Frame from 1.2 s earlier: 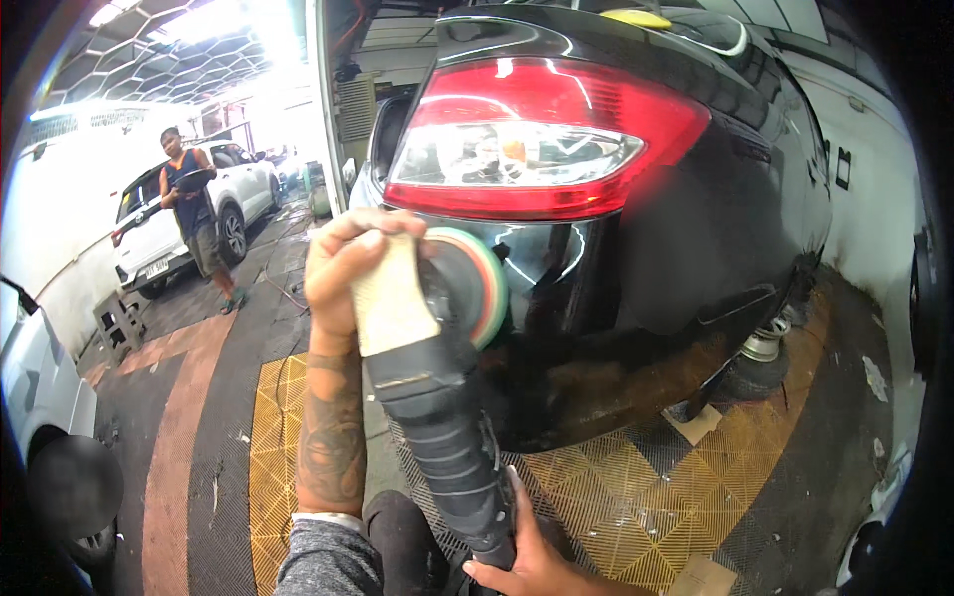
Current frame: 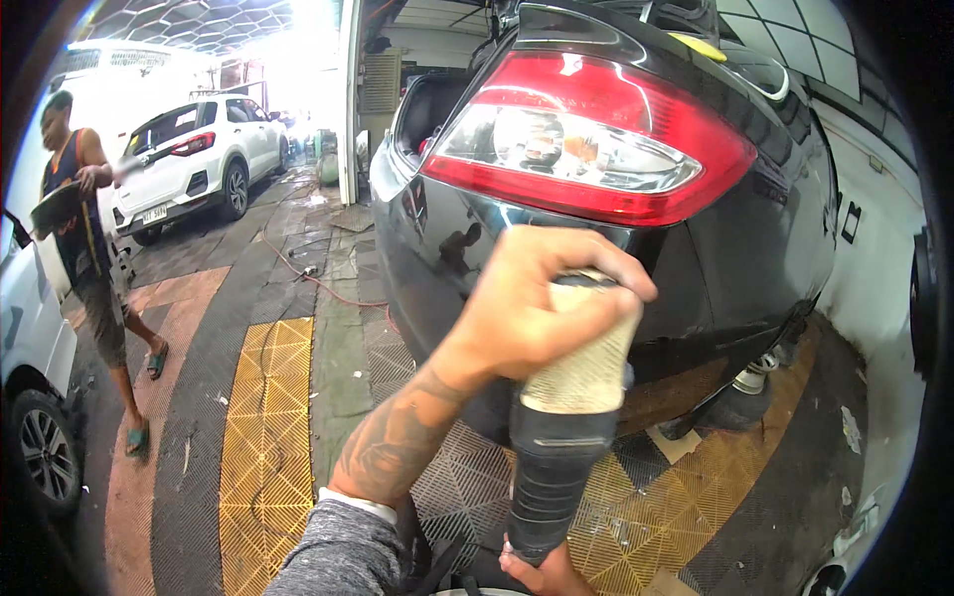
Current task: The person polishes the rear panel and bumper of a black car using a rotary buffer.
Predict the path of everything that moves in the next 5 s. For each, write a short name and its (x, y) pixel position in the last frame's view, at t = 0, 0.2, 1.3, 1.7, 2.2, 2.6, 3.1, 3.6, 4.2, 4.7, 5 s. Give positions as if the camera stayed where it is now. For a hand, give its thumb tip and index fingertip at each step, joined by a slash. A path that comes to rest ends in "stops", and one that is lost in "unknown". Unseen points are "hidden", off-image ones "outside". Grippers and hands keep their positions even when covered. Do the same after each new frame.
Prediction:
black rotary buffer with green pad: (566, 405) (475, 376) (584, 428) (451, 386) (511, 413) (620, 425) (529, 436) (476, 421) (427, 402) (417, 387) (408, 369)
left hand: (619, 304)/(632, 290) (450, 255)/(473, 237) (664, 409)/(687, 359) (400, 293)/(431, 265) (523, 359)/(542, 327) (713, 413)/(717, 396) (560, 454)/(576, 436) (409, 401)/(417, 378) (342, 349)/(352, 328) (328, 310)/(342, 287) (337, 246)/(365, 224)
right hand: (516, 552)/(519, 529) (474, 550)/(527, 474) (517, 549)/(543, 513) (453, 553)/(511, 482) (493, 557)/(543, 493) (537, 537)/(544, 518) (511, 536)/(523, 517) (507, 537)/(535, 493) (479, 534)/(516, 478) (453, 538)/(498, 470) (431, 552)/(473, 463)

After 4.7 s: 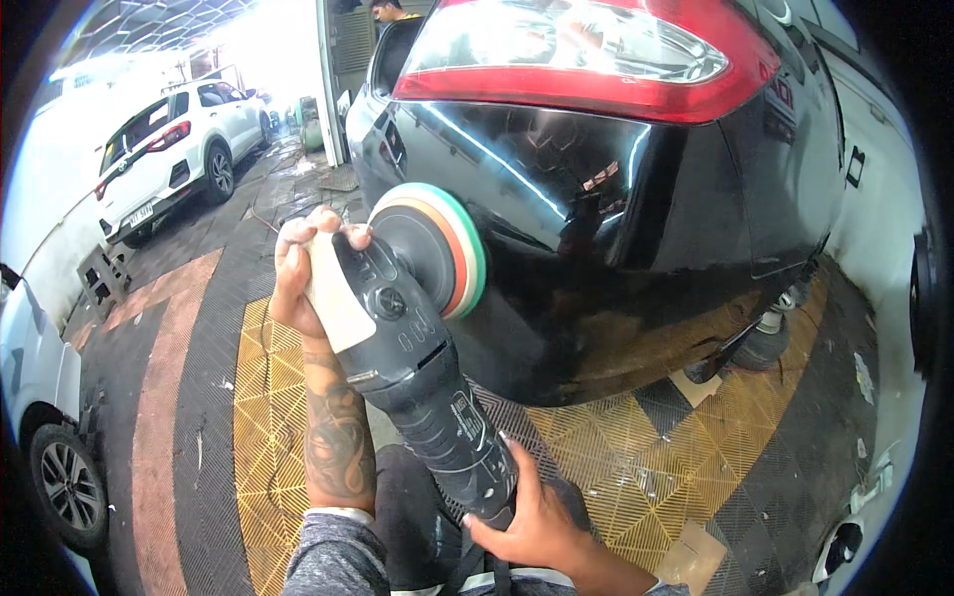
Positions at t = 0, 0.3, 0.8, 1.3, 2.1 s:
black rotary buffer with green pad: (410, 346) (393, 325) (386, 327) (414, 326) (633, 381)
left hand: (289, 264)/(302, 233) (291, 184)/(323, 152) (305, 163)/(342, 137) (320, 143)/(359, 119) (735, 357)/(747, 340)
right hand: (473, 520)/(519, 435) (445, 545)/(488, 432) (437, 549)/(482, 435) (450, 554)/(500, 436) (559, 515)/(574, 475)

